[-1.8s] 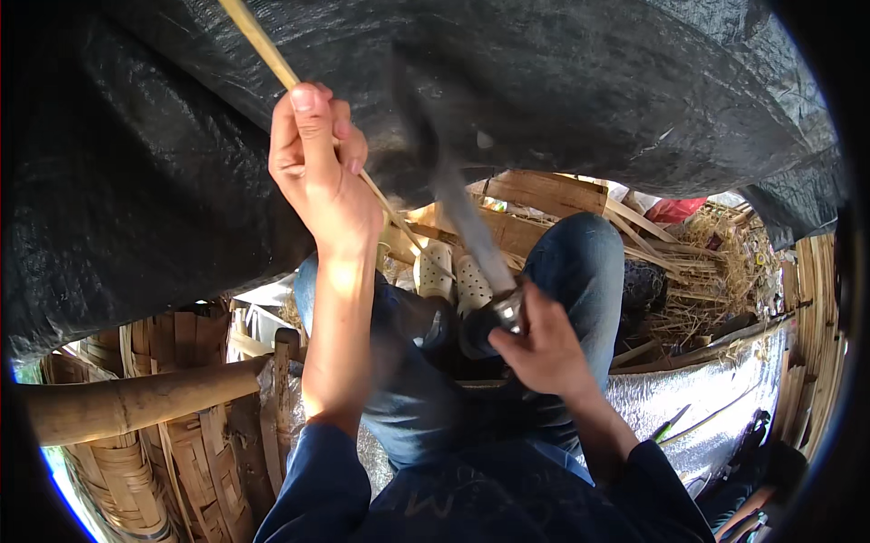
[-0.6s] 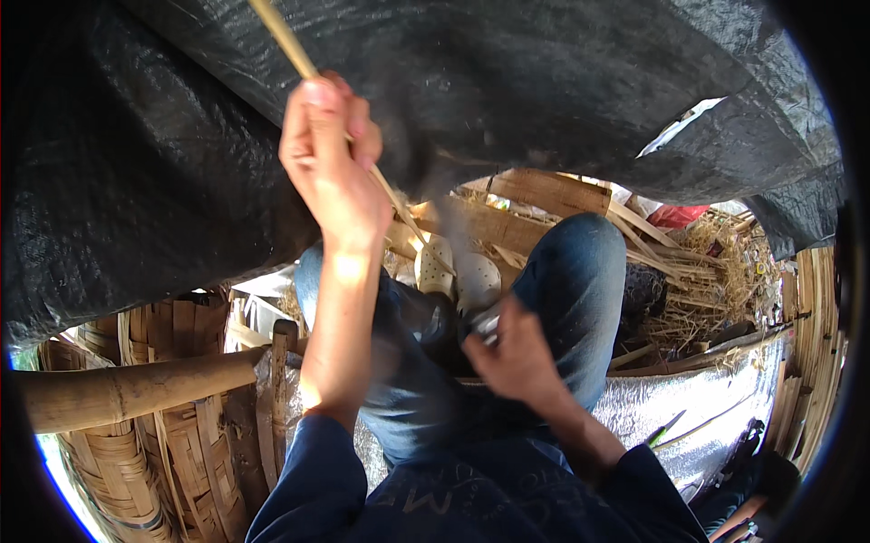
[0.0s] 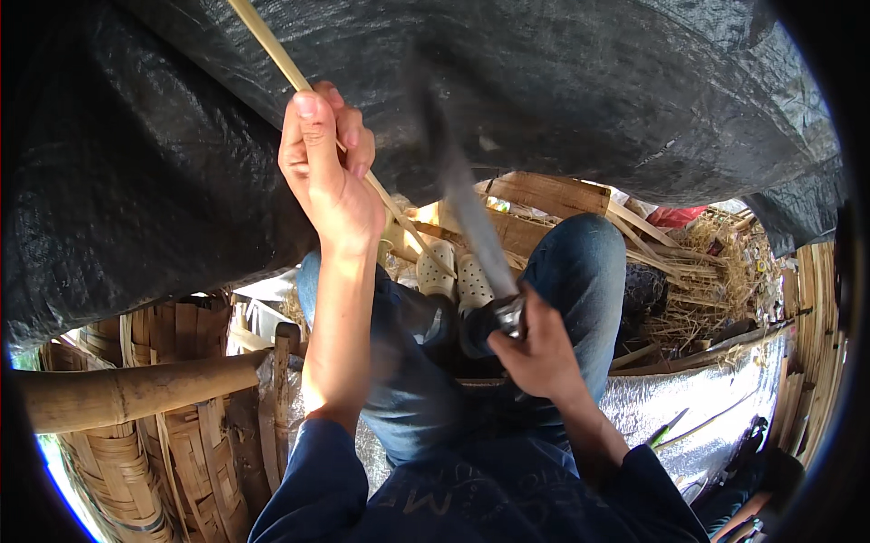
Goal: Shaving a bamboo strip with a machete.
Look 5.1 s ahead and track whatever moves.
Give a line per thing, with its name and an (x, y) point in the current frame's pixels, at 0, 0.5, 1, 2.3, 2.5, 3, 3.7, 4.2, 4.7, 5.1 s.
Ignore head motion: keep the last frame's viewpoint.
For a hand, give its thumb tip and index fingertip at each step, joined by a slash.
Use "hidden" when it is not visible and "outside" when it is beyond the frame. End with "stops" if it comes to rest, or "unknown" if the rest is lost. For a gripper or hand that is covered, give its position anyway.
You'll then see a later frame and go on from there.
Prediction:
long bamboo strip: (372, 182) (385, 179) (364, 178) (373, 196) (343, 195) (310, 229) (306, 201) (343, 183) (414, 140) (356, 104)
machete: (469, 217) (462, 249) (456, 254) (444, 261) (454, 259) (482, 290) (414, 266) (529, 201) (555, 172) (489, 257)
left hand: (292, 95)/(337, 90) (301, 99)/(344, 110) (276, 103)/(332, 97) (264, 116)/(329, 124) (219, 137)/(284, 154) (315, 204)/(323, 195) (217, 194)/(207, 140) (278, 160)/(348, 146) outside outside
right hand: (489, 333)/(501, 301) (482, 338)/(498, 301) (490, 335)/(503, 314) (476, 339)/(488, 305) (494, 367)/(493, 334) (505, 384)/(505, 366) (466, 390)/(481, 364) (532, 325)/(547, 315) (524, 320)/(540, 300) (520, 363)/(533, 356)

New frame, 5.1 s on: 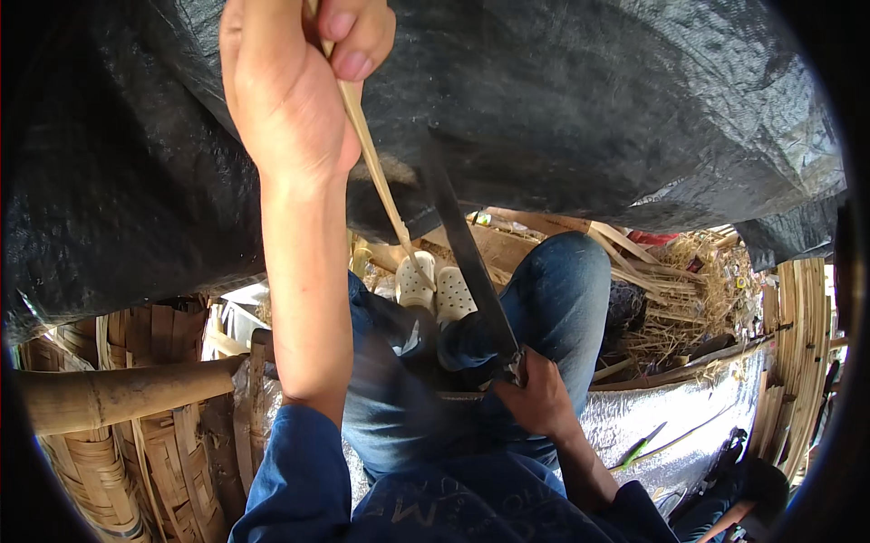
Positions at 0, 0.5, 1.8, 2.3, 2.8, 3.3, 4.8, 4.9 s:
long bamboo strip: (356, 115) (308, 216) (308, 216) (308, 216) (308, 216) (308, 216) (441, 192) (365, 164)
machete: (473, 271) (606, 220) (588, 17) (585, 101) (538, 88) (541, 21) (491, 200) (428, 242)
black plastic tarp: (455, 109) (460, 107) outside outside outside outside (197, 45) (197, 45)
left hand: outside (392, 166)/(377, 154) (486, 95)/(465, 48) outside/(403, 11) outside (404, 97)/(392, 73) outside outside
right hand: (502, 379)/(515, 372) (611, 369)/(619, 349) (580, 27)/(578, 32) (590, 161)/(595, 165) (551, 143)/(555, 142) outside (488, 351)/(508, 324) (454, 364)/(466, 343)

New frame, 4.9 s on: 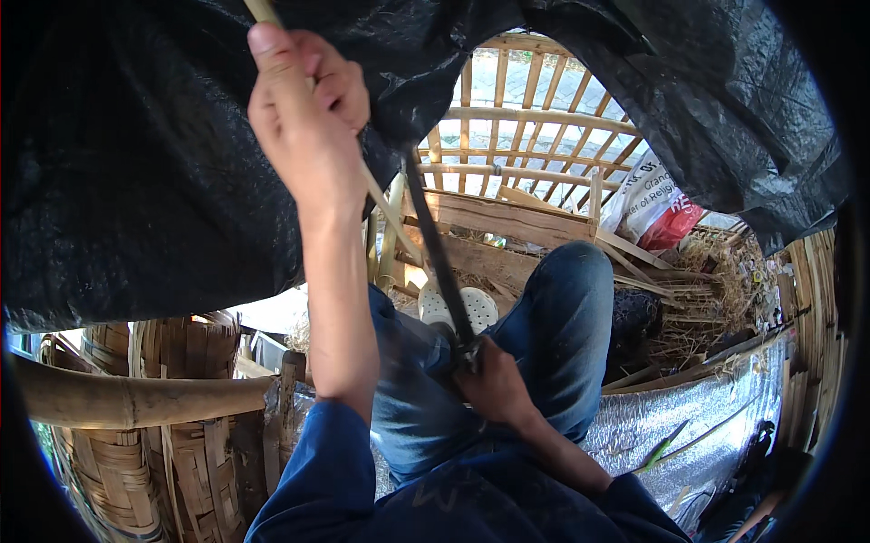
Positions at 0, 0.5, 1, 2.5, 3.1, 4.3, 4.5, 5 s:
long bamboo strip: (370, 182) (333, 178) (395, 152) (379, 176) (380, 174) (360, 166) (352, 171) (334, 182)
machete: (436, 258) (440, 264) (465, 291) (521, 194) (507, 193) (476, 267) (487, 294) (445, 330)
left hand: (303, 17)/(355, 62) (221, 47)/(288, 66) (387, 164)/(417, 192) (365, 184)/(402, 205) (366, 185)/(403, 200) (344, 171)/(385, 196) unknown
right hand: (466, 365)/(476, 346) (454, 355)/(464, 343) (479, 364)/(504, 372) (515, 299)/(524, 289) (501, 311)/(511, 292) (506, 387)/(518, 368) (530, 424)/(530, 409) (492, 443)/(491, 430)

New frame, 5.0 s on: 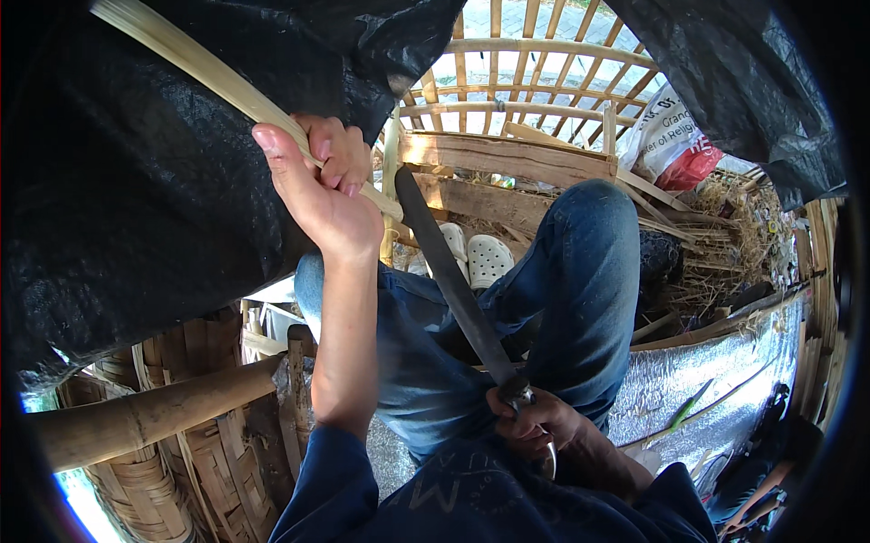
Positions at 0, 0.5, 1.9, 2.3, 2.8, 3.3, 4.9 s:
long bamboo strip: (296, 140) (297, 129) (304, 103) (396, 137) (373, 88) hidden (499, 214)
machete: (459, 299) (433, 258) (436, 244) (506, 273) (563, 251) (664, 219) (628, 246)
left hand: (241, 139)/(329, 154) (239, 131)/(323, 151) (282, 113)/(350, 132) (416, 143)/(413, 121) (375, 72)/(395, 35) unknown
right hand: (517, 427)/(516, 411) (477, 374)/(470, 358) (456, 343)/(459, 343) (532, 398)/(534, 386) (570, 390)/(570, 373) (629, 386)/(629, 361) (620, 376)/(620, 363)

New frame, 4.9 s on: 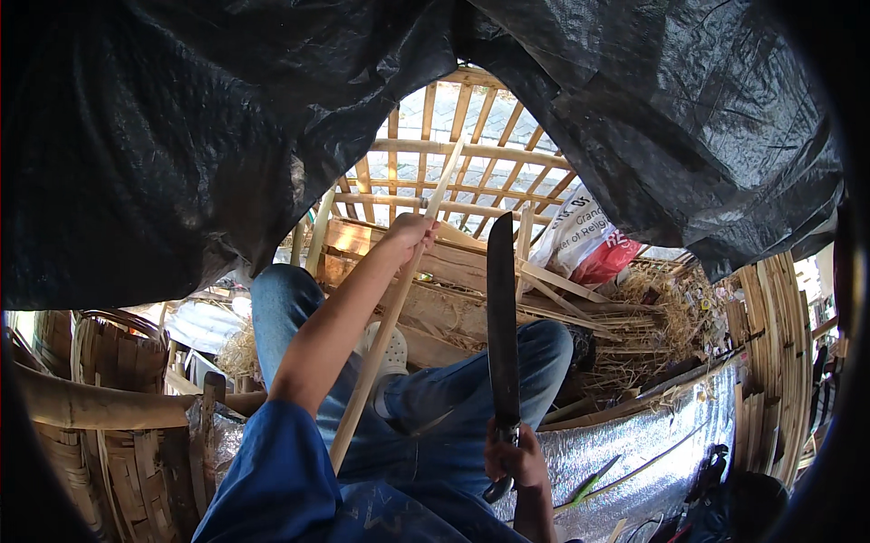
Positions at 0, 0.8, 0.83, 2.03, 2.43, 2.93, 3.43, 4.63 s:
long bamboo strip: (398, 299) (394, 342) (392, 342) (381, 332) (382, 324) (384, 321) (387, 327) (388, 305)
machete: (503, 333) (375, 305) (374, 305) (379, 315) (386, 297) (393, 255) (385, 317) (390, 289)
left hand: (435, 219)/(439, 228) (385, 354)/(391, 370) (385, 353)/(391, 370) (372, 356)/(379, 374) (374, 358)/(381, 376) (374, 357)/(381, 375) (380, 371)/(381, 385) (392, 313)/(386, 312)
right hand: (491, 447)/(492, 436) (445, 357)/(451, 344) (442, 355)/(449, 343) (439, 334)/(443, 329) (440, 317)/(446, 316) (446, 298)/(452, 294) (448, 320)/(452, 312) (445, 324)/(453, 318)

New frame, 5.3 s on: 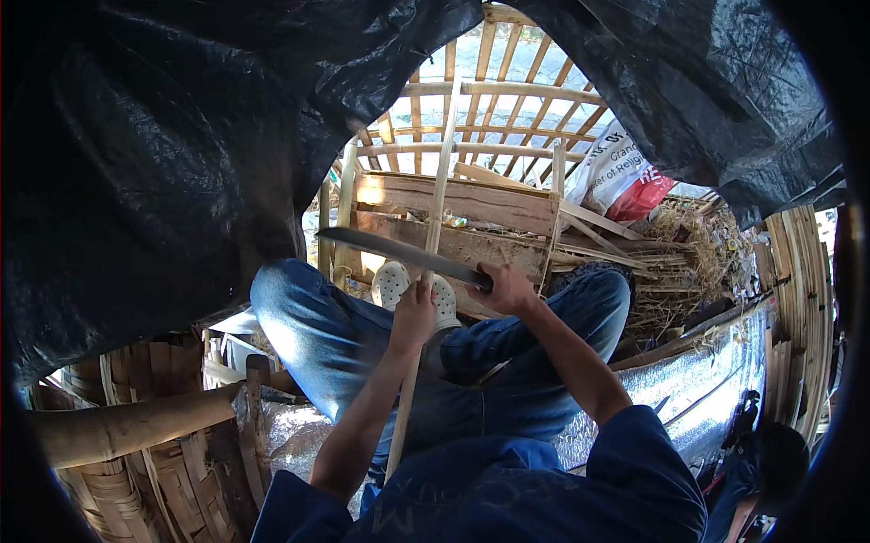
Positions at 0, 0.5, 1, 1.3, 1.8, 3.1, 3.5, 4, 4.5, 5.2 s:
long bamboo strip: (428, 274) (444, 269) (441, 268) (443, 269) (442, 255) (410, 276) (435, 269) (449, 280) (448, 283) (429, 269)
machete: (411, 254) (429, 238) (428, 240) (429, 229) (418, 272) (408, 259) (399, 303) (401, 304) (418, 244) (400, 286)
left hand: (433, 290)/(429, 290) (443, 287)/(440, 295) (439, 287)/(441, 301) (442, 289)/(444, 304) (434, 289)/(434, 300) (413, 286)/(413, 286) (433, 314)/(429, 316) (440, 316)/(433, 319) (444, 307)/(439, 313) (421, 326)/(418, 335)
right hand: (474, 288)/(481, 277) (483, 262)/(492, 253) (482, 273)/(490, 266) (483, 265)/(490, 260) (483, 283)/(489, 277) (479, 284)/(486, 274) (470, 301)/(476, 290) (475, 305)/(482, 291) (476, 290)/(484, 282) (473, 306)/(480, 293)

